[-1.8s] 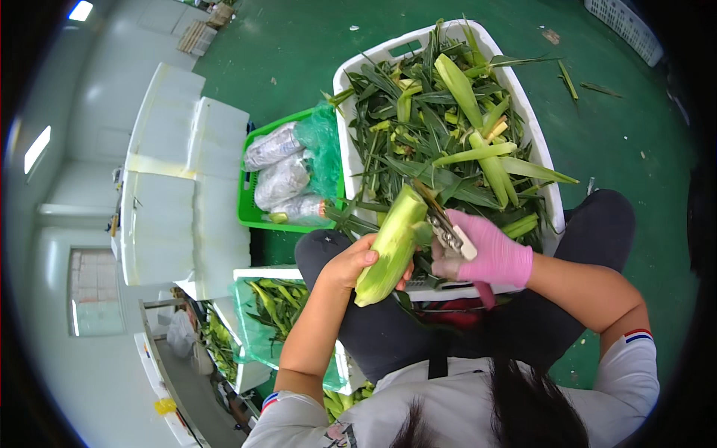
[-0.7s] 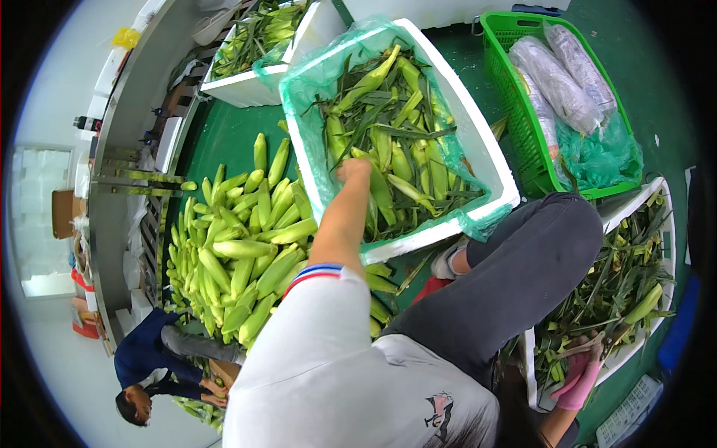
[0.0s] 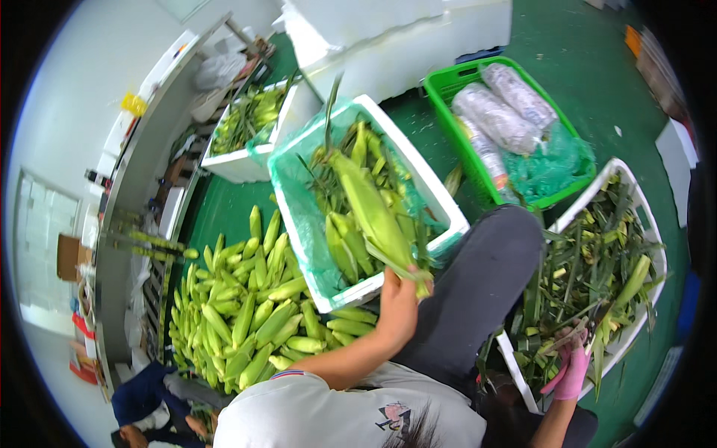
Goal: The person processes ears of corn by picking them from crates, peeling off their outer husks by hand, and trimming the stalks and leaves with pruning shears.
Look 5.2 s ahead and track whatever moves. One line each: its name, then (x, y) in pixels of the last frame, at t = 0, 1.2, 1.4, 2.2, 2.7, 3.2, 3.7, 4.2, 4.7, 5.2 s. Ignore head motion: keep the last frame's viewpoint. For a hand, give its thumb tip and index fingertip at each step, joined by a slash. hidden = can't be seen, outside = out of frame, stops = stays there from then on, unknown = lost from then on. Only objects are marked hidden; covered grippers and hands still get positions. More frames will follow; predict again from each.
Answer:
pruning shears with pink handles: (585, 327) (609, 346) (620, 343) (604, 344) (605, 331) (612, 345) (618, 337) (605, 344) (597, 343) (583, 333)
ear of corn in green husk: (373, 215) (603, 294) (600, 296) (636, 312) (601, 252) (599, 271) (605, 305) (606, 283) (552, 270) (576, 309)
left hand: (406, 266)/(409, 257) (581, 306)/(605, 269) (592, 305)/(603, 272) (635, 315)/(651, 265) (597, 217)/(604, 227) (610, 251)/(607, 243) (614, 302)/(612, 284) (603, 268)/(604, 241) (570, 240)/(571, 244) (583, 325)/(591, 284)
right hand: (580, 338)/(578, 323) (598, 357)/(606, 336) (607, 356)/(601, 353) (597, 354)/(594, 332) (592, 337)/(586, 341) (604, 345)/(619, 334) (613, 338)/(629, 328) (601, 335)/(599, 323) (584, 348)/(601, 333) (570, 341)/(579, 326)

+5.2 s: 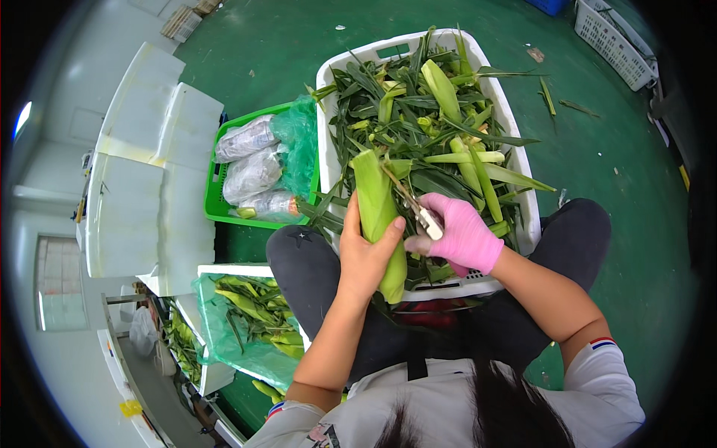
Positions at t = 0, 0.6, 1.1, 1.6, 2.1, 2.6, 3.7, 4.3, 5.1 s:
pruning shears with pink handles: (422, 216) (393, 213) (460, 161) (509, 122) (480, 147) (355, 237) (496, 113) (428, 204) (424, 230)
ear of corn in green husk: (380, 224) (361, 295) outside hidden hidden hidden hidden hidden hidden
ear of corn in green husk: hidden (240, 311) (240, 311) (240, 311) (249, 309) (297, 260) (317, 141) (313, 226) (312, 186)
left hand: (401, 221)/(370, 188) (361, 296)/(368, 264) outside/(302, 444) (250, 325)/(245, 325) (269, 300)/(271, 301) (312, 299)/(278, 265) (324, 189)/(342, 155) (350, 214)/(313, 183) (316, 188)/(320, 174)
right hand: (409, 246)/(417, 213) (392, 231)/(375, 201) (459, 129)/(467, 118) (479, 117)/(488, 102) (482, 157)/(472, 142) (359, 274)/(346, 217) (490, 137)/(495, 113) (410, 240)/(408, 207) (420, 260)/(421, 215)

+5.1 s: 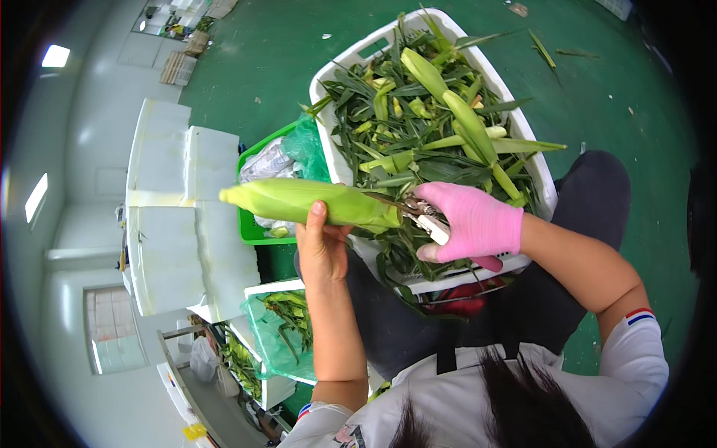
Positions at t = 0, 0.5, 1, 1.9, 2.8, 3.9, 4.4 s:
pruning shears with pink handles: (426, 221) (411, 225) (427, 178) (445, 190) (379, 225) (434, 210) (431, 223)
ear of corn in green husk: (311, 203) (287, 209) (315, 218) hidden hidden hidden hidden
ear of corn in green husk: (329, 356) (329, 356) (329, 356) (329, 356) (322, 251) (377, 202) (355, 239)
left hand: (314, 204)/(321, 188) (272, 218)/(284, 189) (288, 241)/(303, 206) (339, 346)/(347, 345) (334, 296)/(301, 264) (387, 202)/(379, 185) (368, 264)/(366, 224)
right hand: (425, 251)/(422, 206) (416, 258)/(398, 244) (424, 207)/(418, 209) (441, 181)/(436, 182) (383, 260)/(374, 204) (426, 251)/(432, 198) (426, 258)/(431, 235)

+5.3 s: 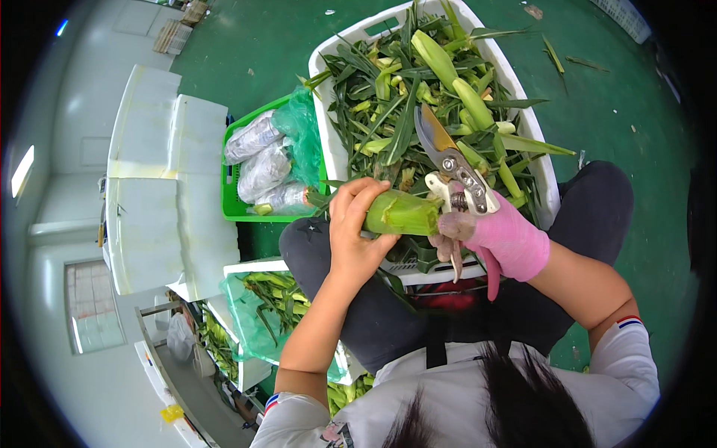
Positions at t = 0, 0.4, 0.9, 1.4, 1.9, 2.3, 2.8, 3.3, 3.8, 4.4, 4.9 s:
pruning shears with pink handles: (457, 174) (464, 159) (460, 180) (433, 250) (424, 238) (413, 260) (392, 269) (425, 210) (472, 126) (423, 182) (429, 182)
ear of corn in green husk: (394, 213) (407, 208) (421, 235) (318, 428) hidden hidden hidden hidden hidden hidden hidden
ear of corn in green husk: (330, 333) (330, 333) (330, 333) (330, 333) (330, 333) (329, 323) (266, 297) (353, 245) (401, 194) (262, 205) (318, 197)
left hand: (395, 226)/(383, 185) (397, 222)/(388, 186) (447, 277)/(430, 232) (318, 423)/(327, 420) (341, 317)/(349, 330) (344, 322)/(340, 332) (262, 333)/(287, 304) (341, 308)/(353, 260) (387, 265)/(373, 196) (323, 187)/(277, 153) (333, 186)/(331, 165)
right hand: (443, 222)/(434, 217) (455, 217)/(435, 194) (448, 225)/(428, 201) (447, 243)/(417, 253) (420, 227)/(410, 238) (434, 247)/(408, 249) (397, 306)/(382, 262) (431, 241)/(418, 202) (452, 163)/(435, 147) (433, 224)/(409, 208) (421, 222)/(421, 217)

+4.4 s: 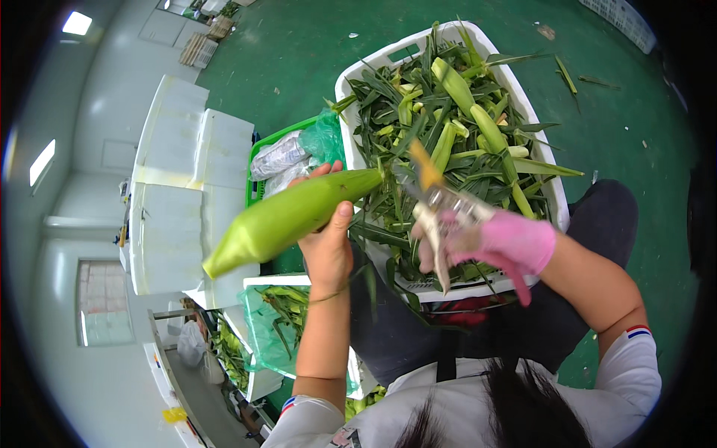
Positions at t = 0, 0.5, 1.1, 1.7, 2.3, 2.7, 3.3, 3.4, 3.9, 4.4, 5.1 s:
pruning shears with pink handles: (439, 202) (445, 203) (440, 246) (459, 177) (478, 194) (459, 183) (346, 297) (342, 254) (451, 215) (458, 246) (396, 219)
ear of corn in green husk: (291, 218) (342, 215) (352, 209) (386, 222) (432, 220) (408, 248) (297, 308) (298, 362) hidden hidden hidden
ear of corn in green husk: (339, 334) (339, 334) (339, 334) (339, 334) (339, 334) (339, 334) (339, 334) (339, 334) (339, 334) (340, 337) (345, 239)
left hand: (349, 204)/(307, 172) (357, 204)/(355, 185) (336, 215)/(350, 182) (376, 231)/(390, 199) (409, 247)/(417, 256) (353, 253)/(391, 257) (309, 333)/(322, 313) (315, 368)/(322, 368) (350, 344)/(353, 345) (358, 339)/(355, 343) (351, 294)/(314, 266)
right hand: (447, 240)/(426, 226) (437, 240)/(438, 235) (446, 288)/(422, 265) (453, 216)/(441, 209) (455, 235)/(445, 211) (451, 232)/(429, 212) (343, 313)/(333, 286) (344, 279)/(340, 251) (450, 232)/(447, 212) (458, 263)/(457, 248) (398, 262)/(388, 196)

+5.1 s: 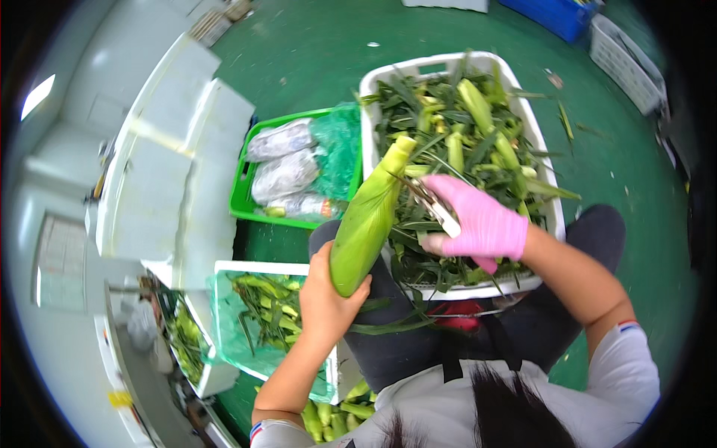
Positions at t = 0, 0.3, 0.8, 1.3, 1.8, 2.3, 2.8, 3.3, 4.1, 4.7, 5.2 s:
pruning shears with pink handles: (435, 206) (477, 194) (489, 202) (515, 171) (484, 206) (483, 222) (490, 255) (510, 191) (511, 189) (505, 159) (406, 247)
ear of corn in green husk: (365, 224) (408, 209) (434, 198) (407, 185) (427, 219) (398, 235) (420, 259) (442, 227) (473, 215) (455, 211) (257, 377)
left hand: (366, 281)/(332, 245) (399, 265)/(383, 221) (406, 188)/(444, 157) (381, 167)/(412, 150) (441, 242)/(414, 203) (411, 273)/(402, 222) (411, 295)/(428, 248) (436, 235)/(439, 193) (473, 232)/(447, 224) (397, 218)/(439, 240) (271, 385)/(271, 389)
right hand: (433, 247)/(426, 184) (477, 221)/(474, 197) (489, 240)/(476, 198) (506, 202)/(496, 177) (480, 239)/(478, 193) (486, 262)/(480, 251) (492, 291)/(470, 254) (505, 218)/(486, 211) (498, 220)/(485, 199) (494, 208)/(472, 185) (412, 268)/(385, 247)

